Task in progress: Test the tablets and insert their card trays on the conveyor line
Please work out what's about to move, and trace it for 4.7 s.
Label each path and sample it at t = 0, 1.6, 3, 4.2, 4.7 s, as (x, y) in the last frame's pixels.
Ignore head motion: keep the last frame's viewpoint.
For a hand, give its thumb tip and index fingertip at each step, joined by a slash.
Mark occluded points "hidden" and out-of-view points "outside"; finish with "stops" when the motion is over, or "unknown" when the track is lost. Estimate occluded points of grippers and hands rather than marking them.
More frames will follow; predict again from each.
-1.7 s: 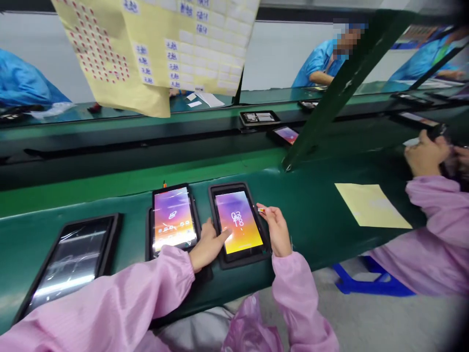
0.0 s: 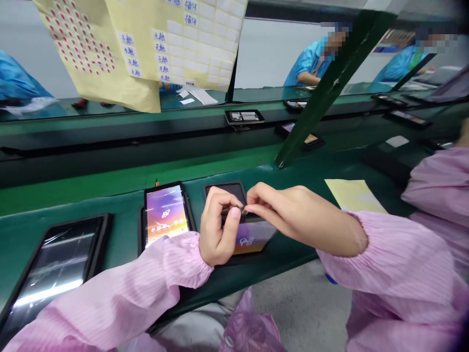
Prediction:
black tablet with colorful screen: (249, 233) (225, 197) stops
small card tray with red card: (244, 210) (206, 170) stops
left hand: (236, 210)/(240, 208) (185, 158)/(183, 156) (152, 217)/(162, 200) (130, 237)/(151, 221) (149, 229)/(168, 214)
right hand: (248, 207)/(254, 209) (239, 174)/(243, 166) (203, 205)/(216, 189) (260, 178)/(249, 179) (261, 178)/(248, 181)

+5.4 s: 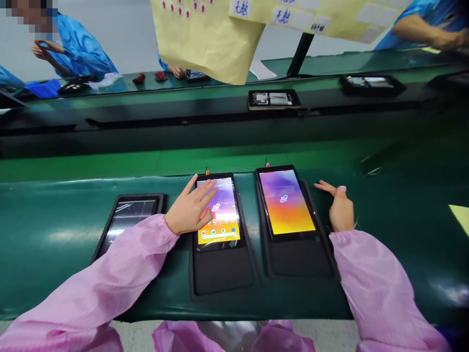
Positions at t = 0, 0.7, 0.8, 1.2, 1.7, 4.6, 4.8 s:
left hand: (210, 208)/(220, 190) (225, 258)/(228, 228) (225, 258)/(228, 228) (223, 258)/(228, 233) (163, 250)/(163, 231) (195, 256)/(190, 246) (204, 261)/(203, 249)
right hand: (347, 188)/(316, 186) (345, 188)/(315, 187) (345, 188)/(315, 187) (327, 193)/(314, 183) (292, 203)/(287, 187) (250, 217)/(262, 197) (280, 203)/(281, 189)

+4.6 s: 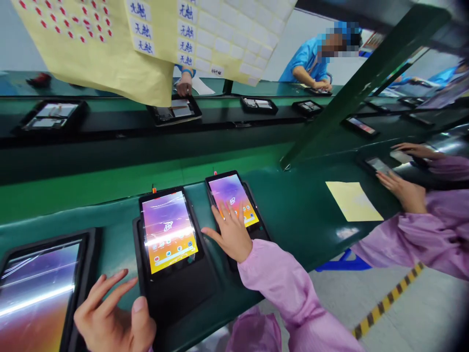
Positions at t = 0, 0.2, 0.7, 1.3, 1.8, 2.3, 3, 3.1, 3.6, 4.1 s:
left hand: (145, 291)/(136, 282) (155, 292)/(151, 279) (243, 273)/(234, 247) (240, 240)/(220, 220) (235, 238)/(219, 220) (232, 239)/(219, 221) (171, 272)/(126, 262) (169, 272)/(130, 257) (167, 270)/(140, 252) (171, 271)/(140, 253)
right hand: (203, 227)/(214, 204) (227, 207)/(228, 193) (229, 227)/(229, 205) (236, 177)/(231, 177) (213, 173)/(218, 174) (214, 174)/(218, 175) (212, 167)/(217, 162) (177, 179)/(182, 176) (144, 193)/(157, 193) (149, 175)/(154, 180)

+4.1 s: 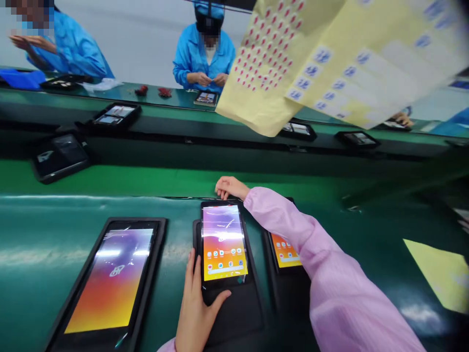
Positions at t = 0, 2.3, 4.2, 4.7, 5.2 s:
black tablet with film-covered screen: (224, 242) (215, 168) (380, 224) stops
black tablet with film-covered screen: (110, 281) (110, 281) (110, 281) (225, 241) (236, 252)
black foam holder: (231, 291) (221, 184) (350, 223) stops
black foam holder: (110, 286) (110, 286) (110, 286) (227, 248) (238, 262)
small card tray with orange card: hidden hidden (277, 231) (335, 248) (256, 230)
left hand: (221, 285)/(201, 256) (212, 175)/(204, 168) unknown

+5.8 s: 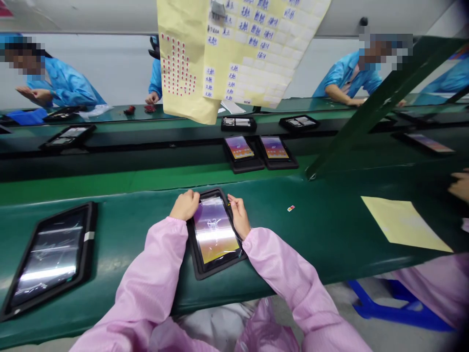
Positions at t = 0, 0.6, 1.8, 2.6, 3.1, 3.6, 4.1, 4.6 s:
black tablet with film-covered screen: (214, 229) (221, 230) (218, 237) (214, 225) stops
black foam holder: (216, 236) (201, 229) stops
small card tray with orange card: (229, 202) (242, 191) (199, 227) (196, 184) stops
left hand: (197, 192)/(198, 200) (211, 189)/(212, 195) (191, 224)/(196, 225) (185, 199)/(204, 196) (185, 196)/(205, 193) (186, 195)/(209, 196) (185, 197)/(207, 198) (186, 197)/(205, 197)
right hand: (233, 201)/(231, 203) (249, 189)/(247, 189) (209, 229)/(209, 237) (233, 213)/(232, 197) (231, 215)/(233, 196) (229, 216)/(220, 201) (228, 216)/(227, 203) unknown

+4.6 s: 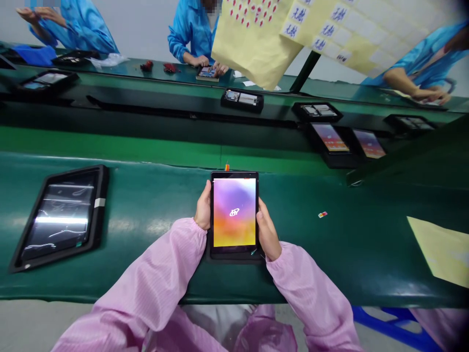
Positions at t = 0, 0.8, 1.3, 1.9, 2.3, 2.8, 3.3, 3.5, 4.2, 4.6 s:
black tablet with film-covered screen: (234, 212) (234, 212) (233, 211) (230, 208) (206, 203) (203, 203) (199, 203) (198, 203) (206, 205) (203, 202)
small card tray with orange card: (227, 167) (227, 167) (223, 168) (215, 165) (152, 196) (144, 198) (136, 199) (135, 198) (149, 194) (144, 196)
left hand: (210, 180)/(231, 183) (209, 180)/(230, 181) (208, 180)/(230, 181) (201, 180)/(225, 180) (170, 218)/(187, 188) unknown

